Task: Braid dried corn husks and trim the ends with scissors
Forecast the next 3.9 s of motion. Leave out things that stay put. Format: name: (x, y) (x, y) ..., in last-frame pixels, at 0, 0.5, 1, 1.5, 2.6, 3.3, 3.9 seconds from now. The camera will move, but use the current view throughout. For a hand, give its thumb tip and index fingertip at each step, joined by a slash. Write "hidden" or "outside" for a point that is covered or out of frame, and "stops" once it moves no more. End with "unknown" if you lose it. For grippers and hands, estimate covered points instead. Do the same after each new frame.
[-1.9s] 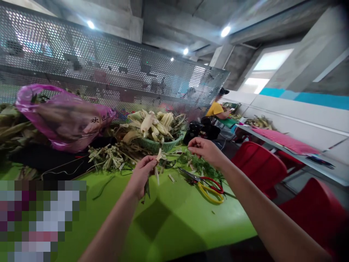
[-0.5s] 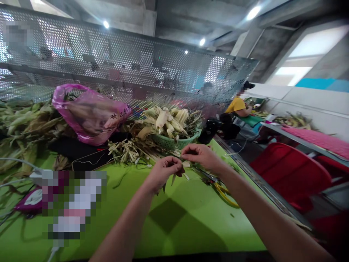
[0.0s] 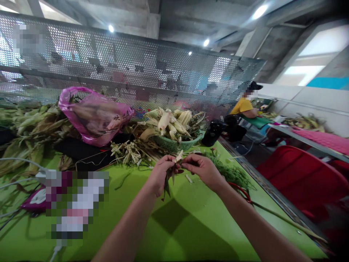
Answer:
small braided corn husk piece: (176, 164) (177, 163) (181, 166) (178, 163) (184, 170) (178, 166) (179, 166)
left hand: (178, 162)/(175, 162) (177, 161)/(173, 161) (182, 172)/(182, 171) (179, 161)/(173, 162) (186, 170)/(181, 168) (177, 165)/(177, 165) (176, 163)/(178, 162)
right hand: (182, 165)/(182, 166) (184, 168)/(182, 170) (185, 164)/(184, 167) (183, 167)/(182, 170) (187, 161)/(187, 162) (182, 172)/(178, 173) (185, 172)/(182, 172)

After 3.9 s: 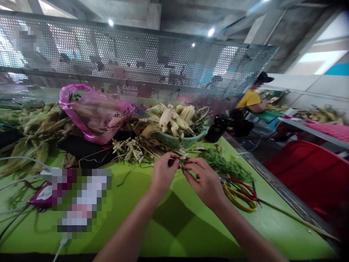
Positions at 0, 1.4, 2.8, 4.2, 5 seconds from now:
small braided corn husk piece: (181, 164) (188, 163) (183, 171) stops
left hand: (178, 161)/(179, 159) (182, 171)/(191, 159) (184, 168)/(184, 168) (189, 169)/(182, 168) (184, 173)/(182, 169)
right hand: (187, 170)/(184, 169) (189, 161)/(188, 164) (191, 172)/(187, 172) (191, 169)/(191, 171) (187, 173)/(185, 171)

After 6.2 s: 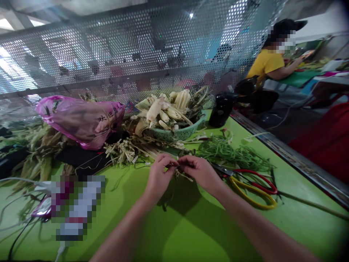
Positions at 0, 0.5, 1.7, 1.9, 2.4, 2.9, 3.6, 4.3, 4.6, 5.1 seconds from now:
left hand: (173, 166)/(179, 166) (174, 163)/(173, 163) (172, 159)/(168, 160) (173, 161)/(169, 161) (180, 168)/(174, 166) (182, 171)/(179, 170) (175, 165)/(175, 164) (172, 169)/(176, 167) (172, 168)/(177, 164) (176, 167)/(176, 167)
right hand: (181, 167)/(176, 165) (185, 166)/(184, 167) (179, 160)/(178, 159) (177, 163)/(179, 166) (180, 164)/(179, 163) (178, 165)/(180, 164) (179, 166)/(178, 166) (183, 166)/(181, 168) stops

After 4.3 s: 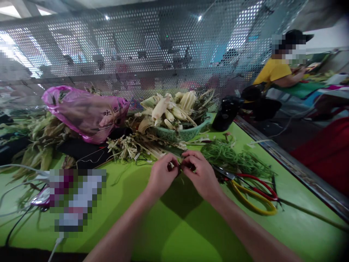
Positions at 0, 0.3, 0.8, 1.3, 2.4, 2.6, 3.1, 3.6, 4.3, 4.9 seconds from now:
left hand: (175, 168)/(179, 166) (175, 167)/(180, 164) (179, 166)/(179, 167) (180, 165)/(178, 163) (171, 153)/(171, 159) (170, 153)/(169, 159) (174, 157)/(173, 160) (181, 166)/(179, 167) (181, 162)/(179, 162) (178, 161)/(177, 162)

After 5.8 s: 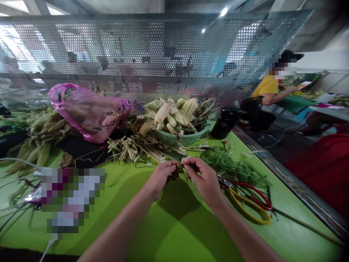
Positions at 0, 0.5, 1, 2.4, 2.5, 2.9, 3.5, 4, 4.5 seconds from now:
small braided corn husk piece: (180, 167) (180, 167) (179, 165) (172, 162) (173, 162) stops
scissors with red and yellow handles: (236, 191) (236, 191) (236, 191) (249, 201) (254, 206) (227, 203) (211, 195) (210, 188) (209, 187)
left hand: (180, 168)/(182, 168) (180, 167)/(182, 167) (181, 166)/(181, 166) (170, 162)/(170, 160) (170, 162)/(171, 161) (171, 162)/(173, 162) (172, 163)/(173, 162) (171, 163)/(173, 163) (174, 164)/(175, 165)
right hand: (187, 166)/(184, 165) (187, 166)/(185, 166) (181, 169)/(183, 165) (267, 210)/(247, 183) (262, 212)/(248, 192) (228, 205)/(220, 187) (208, 200)/(206, 186) (216, 192)/(211, 176) (214, 193)/(209, 176)

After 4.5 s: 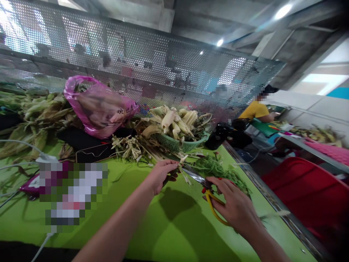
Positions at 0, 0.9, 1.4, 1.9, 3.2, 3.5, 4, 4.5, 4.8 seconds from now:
small braided corn husk piece: (180, 165) (181, 166) (181, 164) (181, 164) (167, 157) stops
scissors with red and yellow handles: (209, 188) (211, 188) (198, 162) (195, 157) (193, 168) stops
left hand: (179, 166)/(180, 166) (181, 168)/(182, 167) (180, 169)/(180, 164) (183, 163)/(176, 158) (169, 152)/(166, 152) stops
right hand: (211, 194)/(207, 179) (207, 191)/(206, 179) (188, 164)/(191, 156) (185, 160)/(188, 152) (188, 172)/(179, 164) (185, 173)/(179, 169) (184, 174)/(178, 168) (184, 174)/(176, 164) (184, 174)/(177, 166)

